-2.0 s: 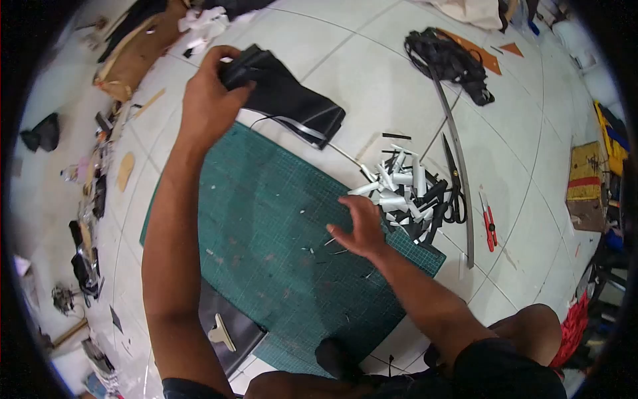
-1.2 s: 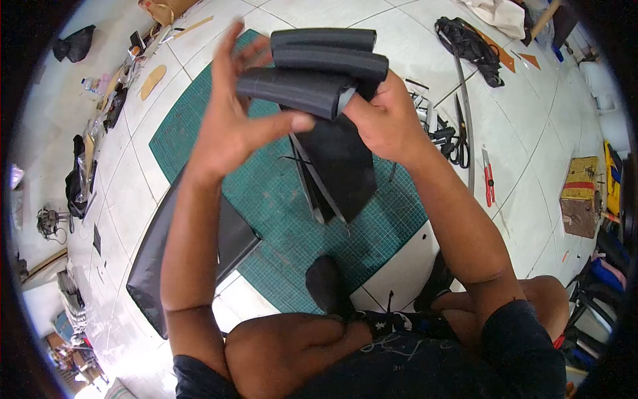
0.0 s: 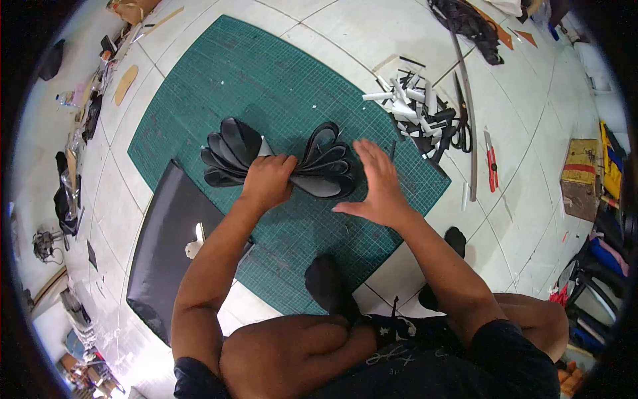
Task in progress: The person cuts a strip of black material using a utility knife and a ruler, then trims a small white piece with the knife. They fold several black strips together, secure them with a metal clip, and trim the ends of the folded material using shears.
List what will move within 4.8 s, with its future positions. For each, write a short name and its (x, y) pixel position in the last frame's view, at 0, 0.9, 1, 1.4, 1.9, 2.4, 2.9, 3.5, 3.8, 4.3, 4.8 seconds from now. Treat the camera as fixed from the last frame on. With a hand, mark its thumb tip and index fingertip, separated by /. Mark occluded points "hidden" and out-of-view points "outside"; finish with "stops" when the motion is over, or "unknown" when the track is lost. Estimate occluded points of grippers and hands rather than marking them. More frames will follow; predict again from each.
bundle of folded black strips: (283, 168) (285, 167) (285, 167) (287, 166) (291, 162) stops
left hand: (285, 181)/(289, 164) (279, 170)/(276, 161) (273, 176)/(272, 165) (257, 176)/(258, 162) (248, 166)/(253, 158) (294, 179)/(301, 133) (335, 163)/(343, 138) (337, 162)/(342, 152) (335, 162)/(339, 155) (337, 163)/(341, 152) (335, 163)/(338, 157)
right hand: (340, 206)/(358, 143) (335, 165)/(331, 157) (336, 165)/(332, 158) (343, 164)/(338, 158) (355, 159)/(351, 156) (354, 157)/(348, 151) (361, 191)/(381, 129) (362, 194)/(365, 161) (362, 193)/(365, 164) (357, 198)/(362, 169) (360, 203)/(370, 184)

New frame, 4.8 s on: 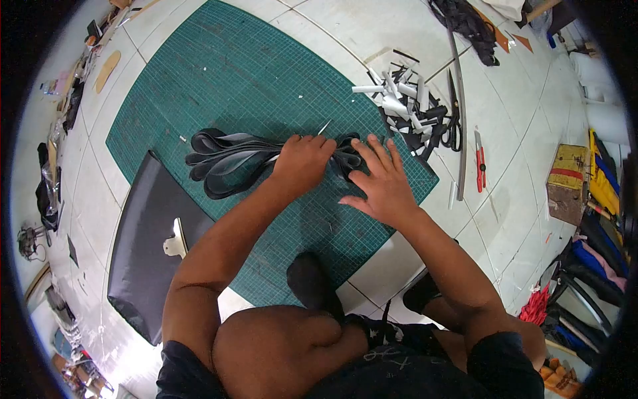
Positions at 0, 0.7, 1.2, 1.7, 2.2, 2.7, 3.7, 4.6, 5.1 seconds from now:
left hand: (320, 158)/(324, 152) (322, 159)/(327, 153) (320, 160)/(326, 150) (320, 159)/(326, 151) (323, 161)/(327, 149) (323, 158)/(328, 148) (340, 159)/(347, 141) (336, 165)/(338, 148) (335, 161)/(338, 149)
right hand: (346, 201)/(358, 181) (347, 180)/(364, 163) (347, 188)/(354, 152) (344, 197)/(362, 155) (338, 184)/(353, 146) (342, 188)/(363, 147) (351, 167)/(355, 144) (357, 174)/(361, 169) (352, 170)/(365, 160)

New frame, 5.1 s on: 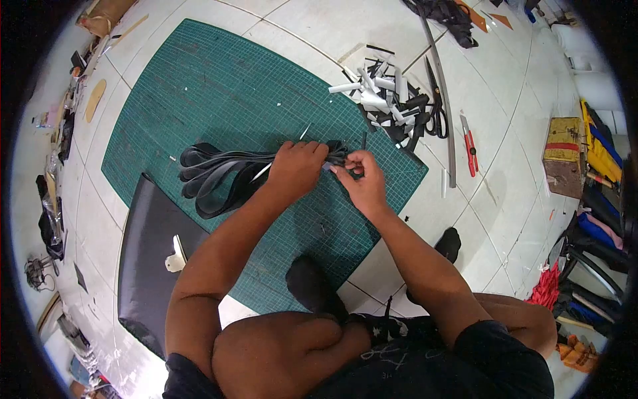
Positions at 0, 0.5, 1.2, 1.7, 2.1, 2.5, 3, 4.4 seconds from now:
left hand: (317, 163)/(319, 151) (317, 162)/(318, 154) (316, 164)/(319, 154) (314, 164)/(317, 155) (315, 163)/(318, 154) (317, 163)/(318, 155) (318, 163)/(318, 154) (235, 173)/(235, 160)
right hand: (335, 170)/(346, 158) (332, 170)/(346, 154) (332, 183)/(337, 166) (336, 179)/(339, 167) (333, 167)/(348, 149) (334, 164)/(345, 154) (336, 163)/(347, 156) (338, 160)/(342, 150)

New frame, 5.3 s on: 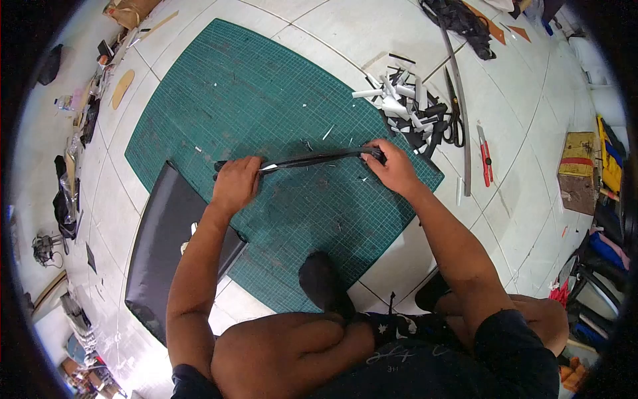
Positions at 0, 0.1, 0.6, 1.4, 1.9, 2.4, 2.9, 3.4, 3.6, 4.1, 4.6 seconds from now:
bundle of folded black strips: (299, 161) (301, 160) (296, 172) (289, 192) (301, 183) (299, 175) (302, 193) (303, 181) stops
large metal clip: (188, 239) (188, 239) (188, 239) (188, 239) (188, 239) (188, 239) (165, 170) (339, 230) (311, 233) (321, 184) (318, 187)
left hand: (258, 172)/(258, 163) (258, 170)/(257, 163) (256, 186)/(257, 182) (255, 205)/(254, 200) (278, 199)/(278, 195) (274, 199)/(274, 195) (280, 198)/(281, 189) (276, 196)/(277, 199) (277, 198)/(280, 201) (276, 200)/(279, 201) (275, 199)/(275, 203)
right hand: (366, 157)/(370, 148) (366, 156)/(370, 147) (365, 138)/(371, 134) (357, 160)/(358, 152) (345, 141)/(346, 118) (179, 248)/(171, 251) (177, 169)/(183, 158) (350, 230)/(348, 233) (327, 230)/(326, 239) (334, 192)/(328, 200) (325, 196)/(322, 207)

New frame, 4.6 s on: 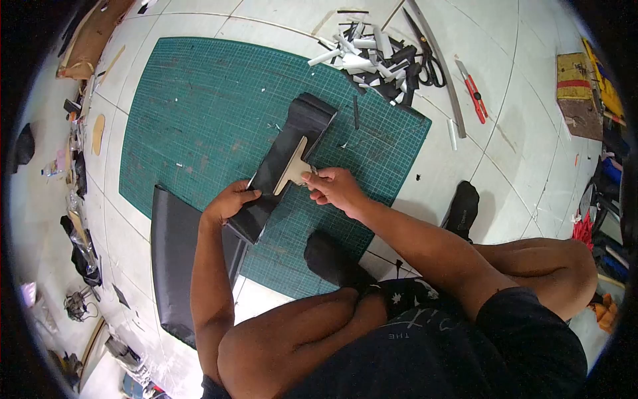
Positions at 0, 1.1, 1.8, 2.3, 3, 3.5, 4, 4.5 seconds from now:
bundle of folded black strips: (280, 162) (280, 156) (270, 171) (282, 155) (148, 124) (166, 142) (173, 144) (202, 146)
large metal clip: (295, 168) (279, 184) (280, 186) (284, 178) (177, 141) (191, 164) (192, 173) (213, 175)
large black shears: hidden (425, 48) (425, 48) (425, 48) (427, 61) (309, 98) (304, 155) (282, 147)
left hand: (259, 191)/(261, 194) (293, 138)/(282, 120) (300, 142)/(290, 119) (302, 135)/(306, 128) (109, 143)/(111, 114) (132, 123)/(139, 99) (149, 123)/(156, 102) (194, 119)/(201, 105)
right hand: (304, 175)/(307, 186) (424, 64)/(432, 59) (306, 142)/(322, 121) (313, 134)/(317, 105) (423, 71)/(426, 76) (353, 165)/(353, 142) (358, 229)/(362, 193) (326, 224)/(339, 188)

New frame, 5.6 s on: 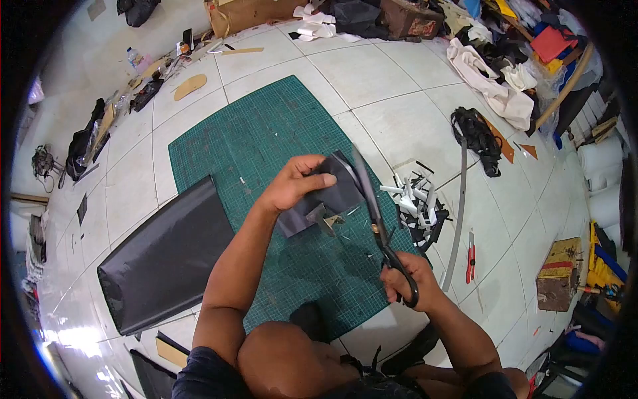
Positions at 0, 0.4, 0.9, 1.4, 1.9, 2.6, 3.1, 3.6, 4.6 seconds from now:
bundle of folded black strips: (321, 198) (301, 180) (304, 184) (318, 196) (323, 196) (310, 186) (304, 181) (320, 192) (290, 186)
large metal clip: (323, 218) (320, 209) (319, 211) (324, 220) (326, 222) (323, 215) (316, 217) (325, 226) (308, 220)
large black shears: (378, 228) (371, 253) (372, 251) (376, 241) (371, 239) (379, 224) (366, 250) (376, 242) (371, 250)
left hand: (331, 181)/(338, 176) (287, 151)/(299, 140) (292, 158)/(304, 148) (318, 181)/(325, 173) (321, 184)/(326, 178) (298, 171)/(308, 160) (281, 160)/(293, 144) (303, 186)/(317, 174) (257, 154)/(274, 151)
right hand: (384, 273)/(385, 280) (399, 300)/(382, 293) (391, 298)/(381, 292) (407, 286)/(383, 288) (392, 282)/(383, 295) (392, 279)/(378, 286) (387, 301)/(370, 300) (409, 283)/(376, 297) (403, 296)/(372, 304)

